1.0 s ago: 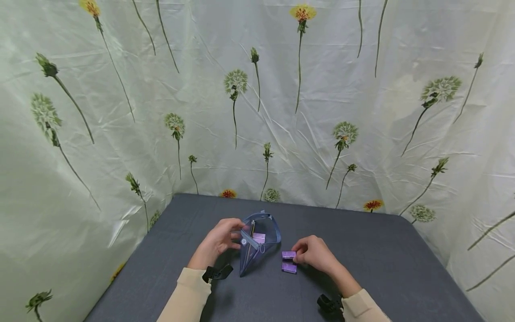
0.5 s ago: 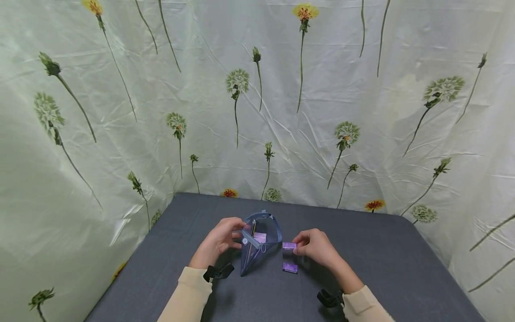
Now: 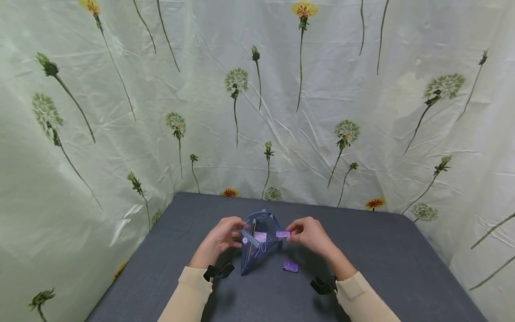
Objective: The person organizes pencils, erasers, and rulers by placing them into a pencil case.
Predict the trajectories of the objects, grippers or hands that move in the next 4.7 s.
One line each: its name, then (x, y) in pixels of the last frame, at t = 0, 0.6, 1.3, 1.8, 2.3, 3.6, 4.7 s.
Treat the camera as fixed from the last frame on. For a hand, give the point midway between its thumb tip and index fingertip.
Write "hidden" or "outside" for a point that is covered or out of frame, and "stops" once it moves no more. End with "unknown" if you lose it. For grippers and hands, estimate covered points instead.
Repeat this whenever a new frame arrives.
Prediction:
purple eraser: (282, 234) (275, 230) (260, 234) stops
right hand: (285, 239) (277, 233) (266, 233) (270, 233) (277, 235) (290, 264) (293, 271)

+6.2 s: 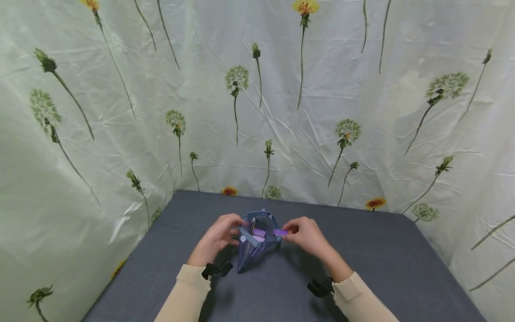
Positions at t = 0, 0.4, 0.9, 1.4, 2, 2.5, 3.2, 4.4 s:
purple eraser: (280, 233) (272, 230) (261, 232) (258, 236) (259, 234) (259, 234) hidden hidden
left hand: (240, 223) (240, 223) (241, 223) (240, 223) (241, 223) (244, 224) (256, 230) (274, 249)
right hand: (281, 237) (273, 234) (263, 236) (258, 237) (265, 230) (270, 231) (288, 238) (301, 255)

